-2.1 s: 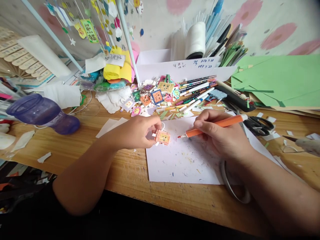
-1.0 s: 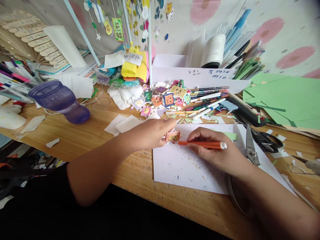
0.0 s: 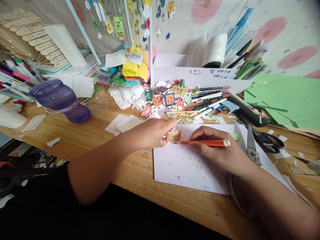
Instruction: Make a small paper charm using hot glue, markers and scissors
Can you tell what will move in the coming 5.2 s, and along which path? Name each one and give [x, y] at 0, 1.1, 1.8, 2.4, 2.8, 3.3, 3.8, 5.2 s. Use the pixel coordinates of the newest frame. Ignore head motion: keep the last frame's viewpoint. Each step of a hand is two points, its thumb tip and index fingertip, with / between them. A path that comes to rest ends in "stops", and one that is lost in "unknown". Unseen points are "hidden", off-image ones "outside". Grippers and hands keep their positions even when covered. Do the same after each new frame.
orange marker: [204, 143] [203, 144] [196, 145] [197, 146] [198, 145] [200, 145] [197, 145] [218, 132]
right hand: [190, 143]/[193, 144] [190, 144]/[192, 145] [186, 147]/[186, 146] [186, 147]/[187, 147] [186, 146]/[187, 146] [187, 145]/[188, 146] [185, 147]/[186, 145] [206, 127]/[208, 132]

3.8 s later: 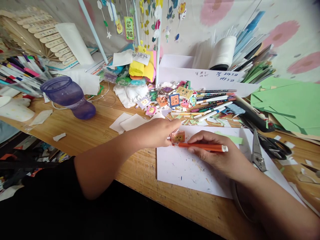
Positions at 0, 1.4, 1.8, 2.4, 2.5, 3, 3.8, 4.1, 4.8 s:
orange marker: [202, 147] [224, 135] [224, 135] [221, 137] [217, 140] [213, 142] [208, 144] stops
left hand: [170, 141]/[174, 136] [170, 135]/[169, 137] [172, 133]/[170, 132] [177, 141]/[167, 135] [177, 141]/[167, 135] [177, 139]/[165, 137] [174, 138]/[166, 137] [174, 138]/[166, 137] [176, 139]/[165, 136]
right hand: [189, 148]/[190, 146] [212, 129]/[214, 134] [211, 130]/[213, 133] [208, 133]/[210, 137] [203, 137]/[206, 141] [199, 140]/[202, 144] [195, 143]/[198, 145] [195, 141]/[198, 144] [197, 141]/[199, 145]

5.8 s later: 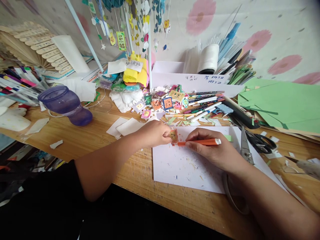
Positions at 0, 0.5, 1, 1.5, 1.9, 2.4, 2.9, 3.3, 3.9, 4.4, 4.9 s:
orange marker: [198, 143] [198, 141] [199, 142] [209, 137] [199, 145] [192, 148] stops
small orange paper charm with a face: [174, 136] [174, 136] [174, 136] [169, 138] [167, 141] stops
left hand: [169, 140]/[161, 139] [169, 140]/[160, 138] [169, 140]/[160, 139] [162, 135]/[155, 132] [168, 135]/[158, 133] [166, 137]/[160, 134] stops
right hand: [187, 142]/[189, 145] [187, 142]/[190, 144] [188, 141]/[191, 144] [198, 134]/[201, 138] [186, 145]/[189, 146] [181, 150]/[182, 150] [180, 151]/[181, 150] [179, 152]/[180, 151] [180, 150]/[182, 150] stops

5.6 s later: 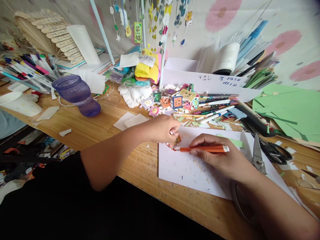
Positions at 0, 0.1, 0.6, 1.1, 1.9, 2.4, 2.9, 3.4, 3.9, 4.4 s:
orange marker: [202, 149] [202, 149] [205, 146] [206, 145] [208, 147] [208, 148] [222, 140] [207, 148] [204, 151] [204, 150]
small orange paper charm with a face: [174, 141] [174, 141] [174, 141] [174, 142] [175, 142] [175, 143] [173, 139] [169, 145] stops
left hand: [174, 136]/[169, 133] [174, 136]/[169, 133] [173, 137]/[169, 133] [174, 138]/[170, 134] [173, 137]/[170, 134] [178, 137]/[170, 134] [175, 136]/[173, 131] [171, 139]/[174, 141] stops
right hand: [189, 150]/[191, 150] [190, 150]/[192, 150] [194, 145]/[196, 147] [193, 145]/[195, 147] [194, 144]/[196, 147] [194, 146]/[197, 149] [210, 136]/[213, 140] [193, 148]/[197, 149] [191, 151]/[194, 154] [190, 151]/[192, 153]

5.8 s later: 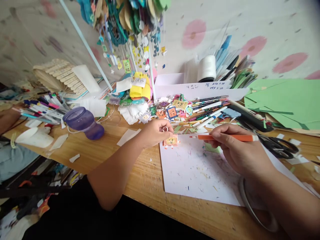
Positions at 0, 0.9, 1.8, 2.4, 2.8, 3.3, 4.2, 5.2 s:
orange marker: [224, 137] [226, 136] [205, 141] [206, 141] [210, 143] [211, 146] [206, 147] [205, 146]
small orange paper charm with a face: [171, 141] [177, 142] [175, 143] [175, 145] [175, 148] [177, 150] stops
left hand: [172, 134]/[171, 133] [180, 137]/[185, 122] [171, 145]/[174, 140] [171, 147]/[176, 143] [176, 148]/[171, 136] [176, 157]/[175, 145] [175, 158]/[175, 147] [175, 159]/[175, 148]
right hand: [211, 132]/[212, 137] [230, 129]/[223, 130] [198, 137]/[200, 141] [198, 137]/[200, 142] [204, 138]/[208, 142] [200, 141]/[203, 148] [196, 144]/[200, 150] [195, 144]/[199, 148]

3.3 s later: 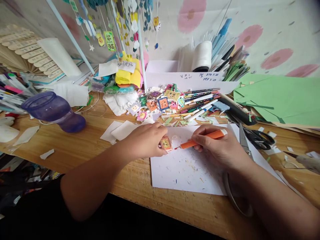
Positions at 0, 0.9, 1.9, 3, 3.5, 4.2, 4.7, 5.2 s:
right hand: [191, 135]/[194, 142] [187, 139]/[190, 145] [186, 138]/[189, 142] [186, 138]/[190, 146] [186, 141]/[190, 148] [185, 137]/[189, 143] stops

